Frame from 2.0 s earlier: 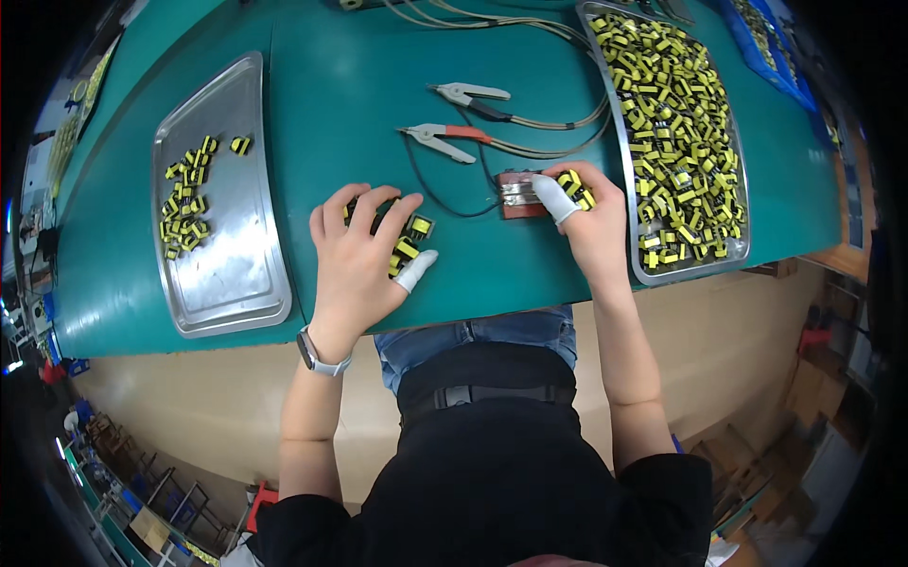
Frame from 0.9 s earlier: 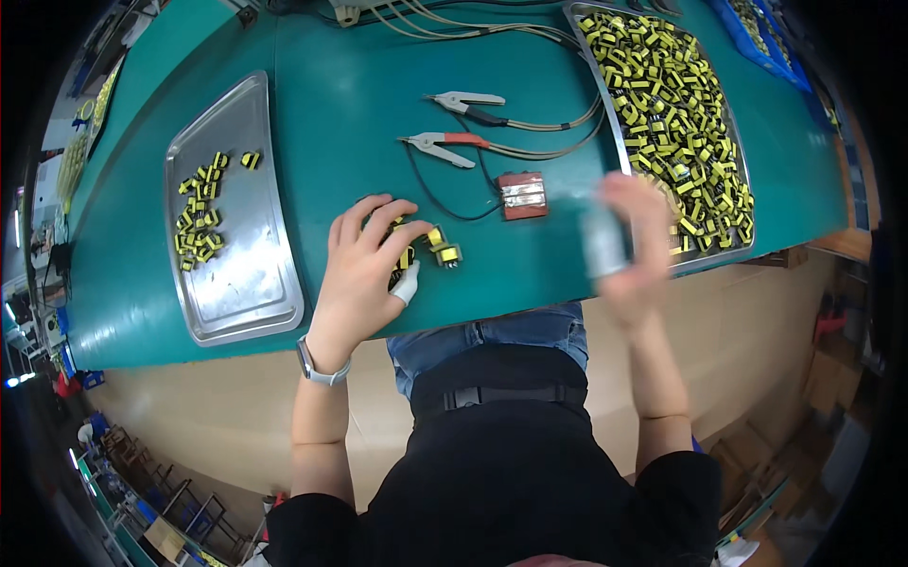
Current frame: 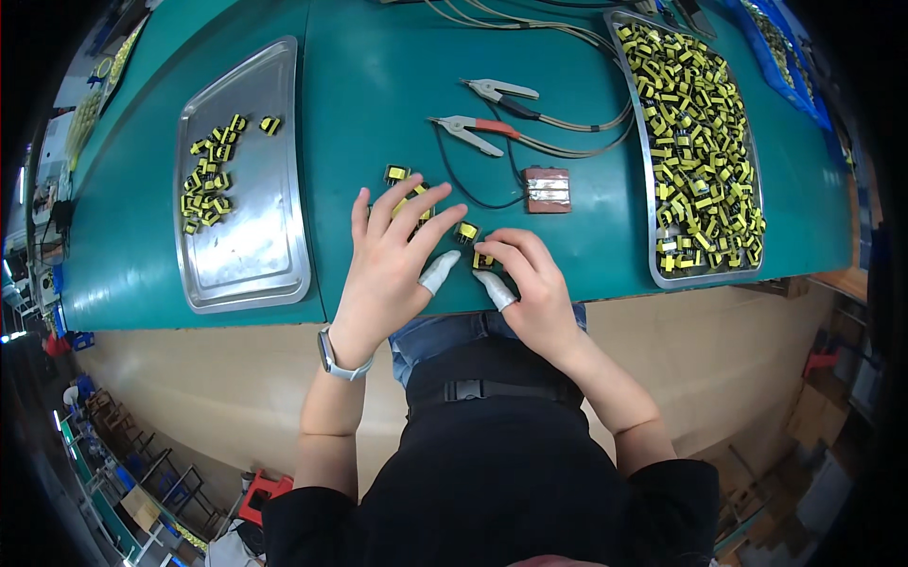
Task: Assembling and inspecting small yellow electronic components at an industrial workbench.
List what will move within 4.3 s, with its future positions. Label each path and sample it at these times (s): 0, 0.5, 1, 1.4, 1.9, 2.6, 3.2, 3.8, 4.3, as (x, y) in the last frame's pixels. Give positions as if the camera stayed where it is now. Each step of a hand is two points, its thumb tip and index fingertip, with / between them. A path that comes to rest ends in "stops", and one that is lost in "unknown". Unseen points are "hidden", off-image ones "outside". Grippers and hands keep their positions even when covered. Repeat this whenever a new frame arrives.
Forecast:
small yellow transformer: (484, 259) (576, 193) (576, 193) (573, 192) (576, 194) (579, 197) (593, 195) hidden hidden
small yellow transformer: (467, 232) (482, 237) (488, 237) (497, 236) (521, 234) hidden hidden hidden hidden
small yellow transformer: hidden (445, 191) (445, 191) (445, 191) (445, 191) (473, 204) (471, 164) (517, 204) hidden
left hand: (444, 257)/(460, 212) (464, 251)/(485, 227) (481, 255)/(490, 211) (490, 254)/(500, 205) (503, 252)/(521, 198) (466, 224)/(469, 178) (453, 217)/(451, 168) (512, 216)/(513, 190) (444, 228)/(445, 186)
right hand: (490, 274)/(481, 249) (587, 181)/(585, 183) (575, 184)/(576, 179) (572, 182)/(571, 179) (526, 225)/(520, 212) (578, 181)/(567, 188) (558, 191)/(558, 183) (534, 204)/(527, 200) (570, 178)/(570, 179)

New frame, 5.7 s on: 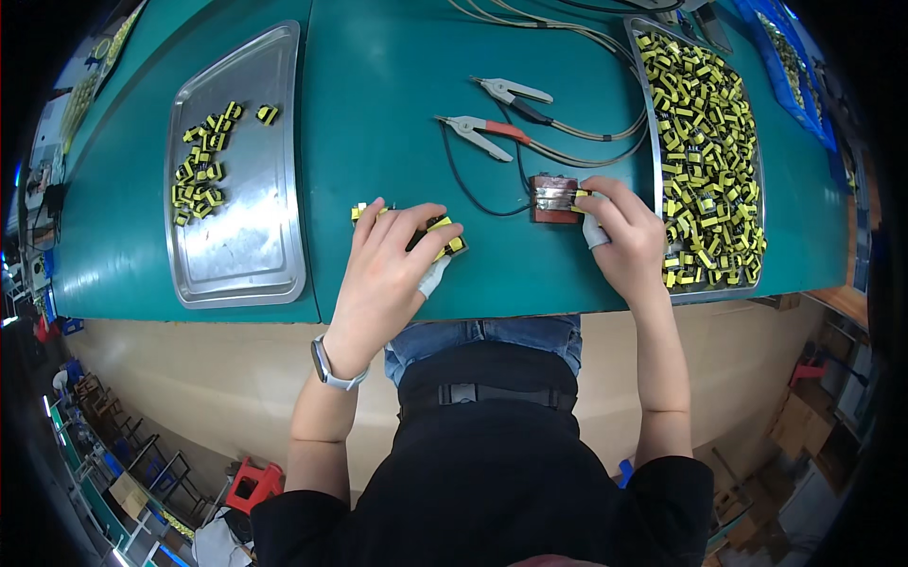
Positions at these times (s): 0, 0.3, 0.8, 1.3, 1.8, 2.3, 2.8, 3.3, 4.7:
small yellow transformer: (455, 245) (465, 249) (465, 245) (475, 257) (560, 235) (582, 203) (594, 211) (606, 219) hidden
small yellow transformer: hidden hidden (449, 228) (465, 238) (482, 250) (489, 252) (517, 259) (578, 202) hidden
left hand: (434, 261)/(451, 230) (438, 260)/(463, 236) (445, 264)/(436, 205) (442, 263)/(460, 221) (466, 265)/(468, 237) (467, 262)/(498, 229) (507, 281)/(529, 229) (422, 253)/(459, 212) (455, 248)/(465, 219)
right hand: (593, 213)/(585, 200) (597, 221)/(585, 207) (666, 196)/(676, 181) (514, 271)/(517, 243) (554, 247)/(561, 218) (584, 218)/(578, 189) (527, 262)/(509, 242) (578, 219)/(576, 196) (573, 193)/(576, 190)

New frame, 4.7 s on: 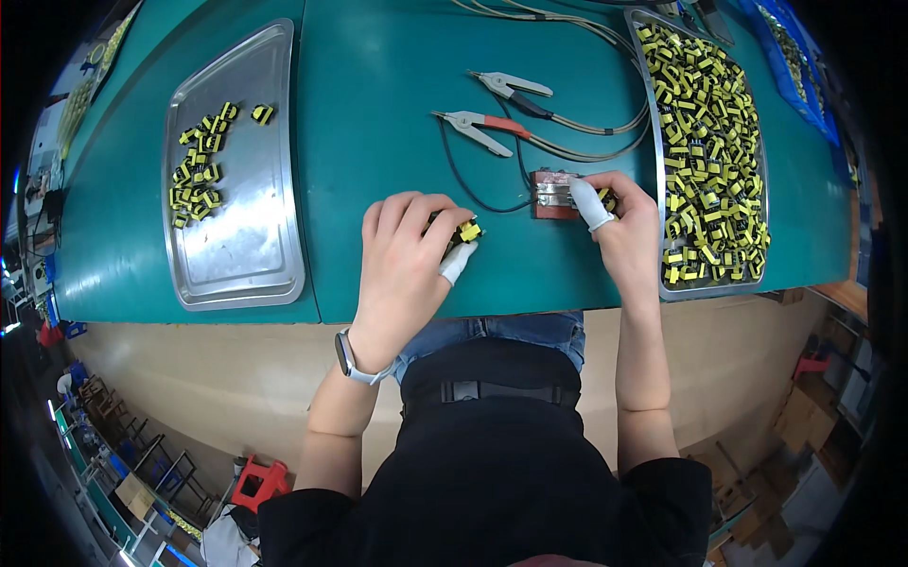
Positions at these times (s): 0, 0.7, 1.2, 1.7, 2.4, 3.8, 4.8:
small yellow transformer: (470, 231) (496, 252) (506, 275) (553, 234) (681, 190) hidden hidden
small yellow transformer: hidden hidden hidden hidden (518, 247) (580, 203) (614, 207)
left hand: (456, 245)/(465, 216) (505, 274)/(491, 255) (523, 298)/(500, 262) (486, 286)/(476, 235) (489, 274)/(516, 231) (497, 268)/(509, 240) (480, 258)/(461, 228)
right hand: (575, 188)/(578, 185) (578, 188)/(580, 185) (579, 195)/(570, 201) (540, 259)/(548, 222) (662, 192)/(681, 171) (581, 218)/(574, 193) (569, 183)/(581, 185)

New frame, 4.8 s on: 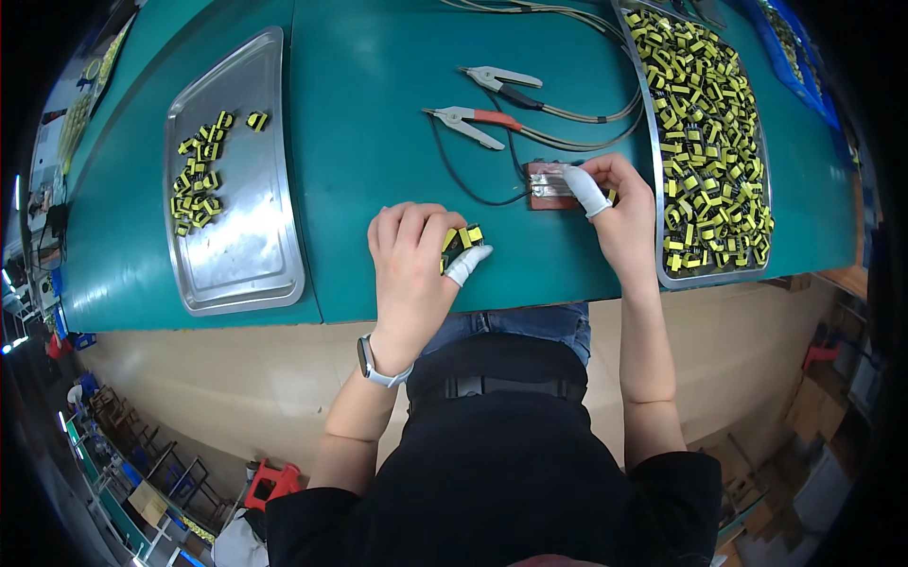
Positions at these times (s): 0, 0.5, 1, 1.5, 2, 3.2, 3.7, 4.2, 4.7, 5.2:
small yellow transformer: (471, 235) (503, 250) (574, 183) hidden hidden hidden hidden hidden hidden hidden
small yellow transformer: hidden hidden (456, 237) (501, 259) (576, 185) hidden hidden hidden hidden hidden
small yellow transformer: hidden hidden hidden hidden hidden (484, 233) (526, 258) (580, 187) (570, 184) hidden
small yellow transformer: hidden hidden hidden hidden hidden hidden hidden (473, 259) (469, 254) (513, 255)
left hand: (478, 253)/(458, 223) (505, 264)/(500, 223) (459, 257)/(454, 216) (504, 274)/(494, 241) (451, 257)/(434, 217) (492, 250)/(490, 216) (525, 270)/(537, 225) (487, 267)/(480, 230) (475, 269)/(481, 229) (490, 281)/(496, 224)
right hand: (564, 172)/(577, 174) (565, 195)/(535, 211) (573, 171)/(579, 174) (542, 240)/(530, 235) (568, 173)/(577, 178) (757, 139)/(757, 124) (537, 258)/(531, 224) (591, 204)/(580, 177) (570, 201)/(568, 177) (489, 264)/(497, 237)

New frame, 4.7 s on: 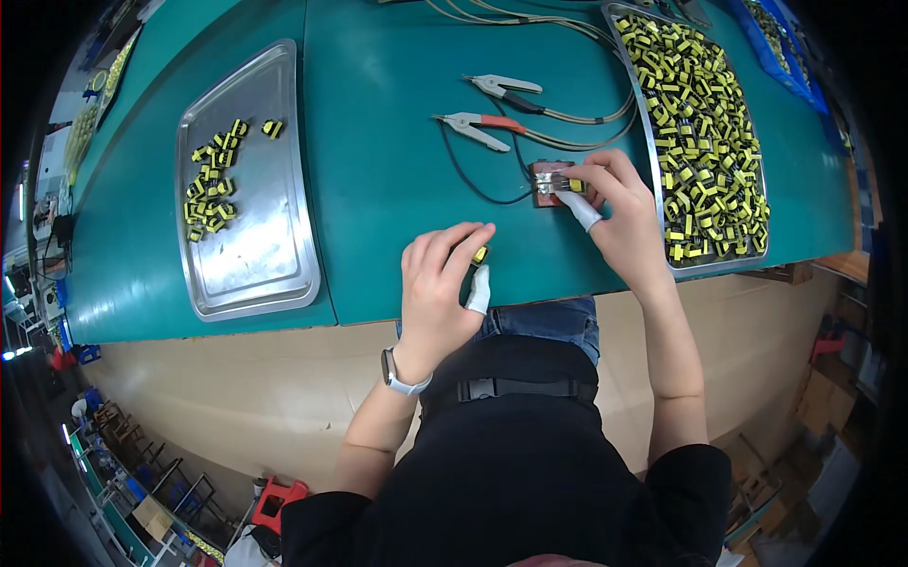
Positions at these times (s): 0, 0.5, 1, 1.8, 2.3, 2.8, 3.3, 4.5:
small yellow transformer: (480, 255) (522, 253) (575, 175) hidden hidden hidden hidden hidden
bunch of yellow transformers: (213, 184) (213, 184) (213, 184) (213, 184) (213, 184) (213, 184) (219, 175) (226, 233)
small yellow transformer: (272, 129) (272, 129) (272, 129) (272, 129) (272, 129) (272, 129) (245, 130) hidden
left hand: (485, 270)/(490, 230) (501, 280)/(505, 222) (475, 242)/(474, 202) (468, 237)/(471, 208) (475, 237)/(481, 208) (275, 238)/(205, 212) (248, 203)/(214, 170) (247, 247)/(219, 225)
right hand: (573, 201)/(570, 177) (500, 262)/(506, 236) (565, 166)/(573, 172) (741, 111)/(741, 106) (742, 181)/(749, 166) (744, 139)/(760, 116) (286, 183)/(238, 134) (259, 215)/(221, 210)

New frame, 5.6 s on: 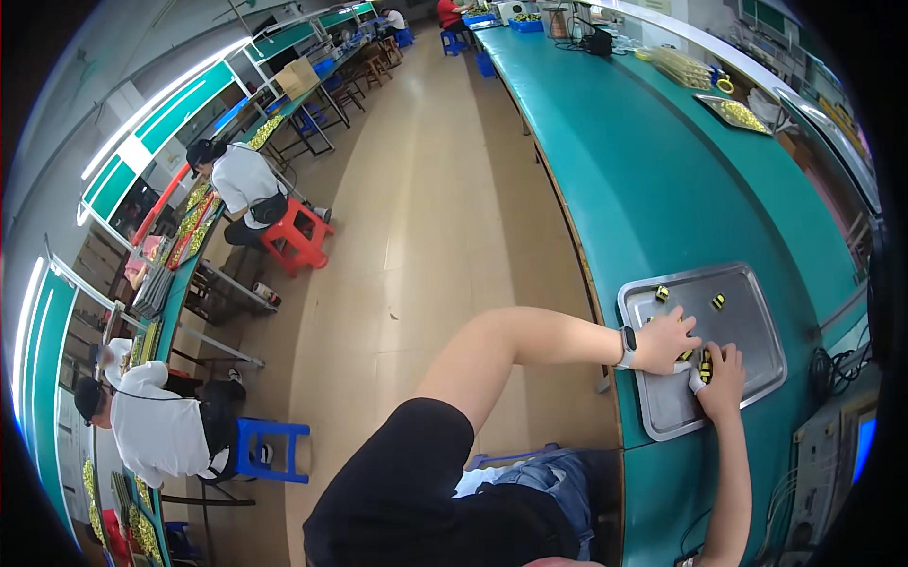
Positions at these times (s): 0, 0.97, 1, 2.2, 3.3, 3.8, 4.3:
bunch of yellow transformers: (697, 359) hidden hidden hidden (692, 477) (695, 462) (695, 462)
left hand: (680, 367)/(688, 346) (679, 366)/(692, 345) (678, 365)/(689, 343) (710, 428)/(729, 405) (693, 479)/(720, 453) (648, 334)/(651, 288) (707, 327)/(715, 291)
right hand: (698, 377)/(709, 348) (723, 424)/(740, 400) (723, 425)/(739, 402) (678, 471)/(699, 454) (678, 481)/(716, 468) (684, 476)/(715, 468) (687, 477)/(716, 468)

